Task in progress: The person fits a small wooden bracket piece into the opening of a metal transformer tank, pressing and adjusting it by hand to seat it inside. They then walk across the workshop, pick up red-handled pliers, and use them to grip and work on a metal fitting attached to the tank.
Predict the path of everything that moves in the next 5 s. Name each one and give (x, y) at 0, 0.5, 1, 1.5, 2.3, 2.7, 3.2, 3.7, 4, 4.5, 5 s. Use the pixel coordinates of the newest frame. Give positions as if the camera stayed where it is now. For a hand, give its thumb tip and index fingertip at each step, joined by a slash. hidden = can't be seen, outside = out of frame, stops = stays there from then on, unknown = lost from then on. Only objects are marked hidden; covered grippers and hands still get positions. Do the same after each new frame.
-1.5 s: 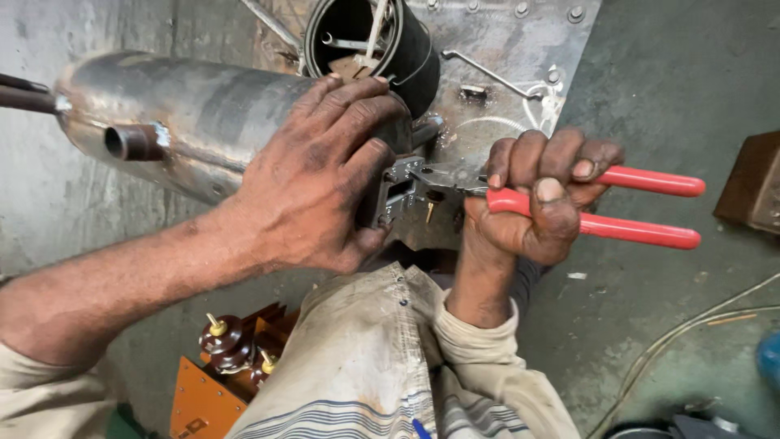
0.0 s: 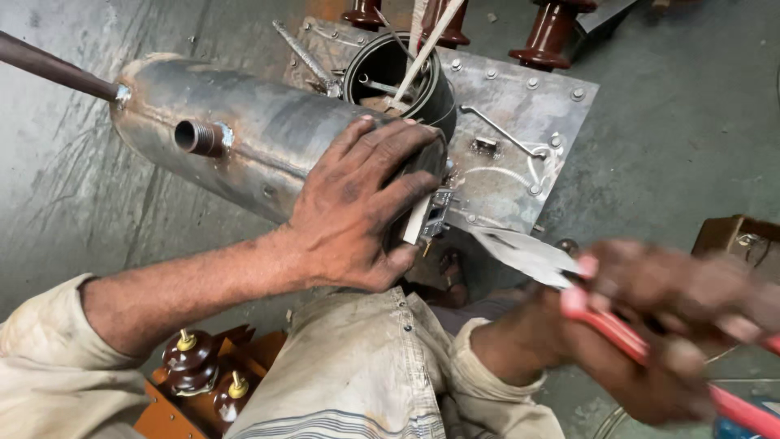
red-handled pliers: (634, 320) (610, 302) (649, 335) (564, 285) (562, 278) (618, 311) (543, 263) (609, 294) (621, 311) (568, 281) (635, 346)
left hand: (408, 247)/(428, 179) (411, 252)/(439, 157) (414, 252)/(441, 182) (413, 252)/(427, 183) (395, 255)/(429, 194) (392, 257)/(422, 193) (395, 258)/(423, 196) (403, 260)/(426, 198) (414, 262)/(432, 201) (409, 265)/(428, 202) (414, 258)/(430, 194)
right hand: (656, 343)/(697, 304) (638, 313)/(659, 281) (708, 375)/(742, 335) (591, 306)/(640, 279) (596, 300)/(621, 282) (605, 285)/(633, 265) (539, 263)/(566, 253) (590, 291)/(646, 272) (631, 304)/(683, 288) (562, 272)/(589, 256) (669, 348)/(706, 323)

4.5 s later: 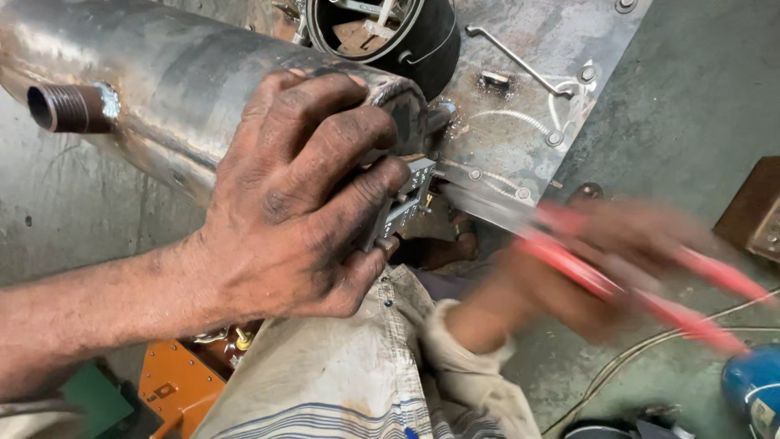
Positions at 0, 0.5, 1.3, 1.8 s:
red-handled pliers: (591, 256) (683, 388) (759, 339) (488, 117)
left hand: (377, 250)/(394, 169) (384, 239)/(398, 156) (390, 243)/(406, 151) (367, 256)/(397, 166)
right hand: (585, 244)/(623, 225) (741, 405)/outside (754, 307)/outside (461, 126)/(504, 84)

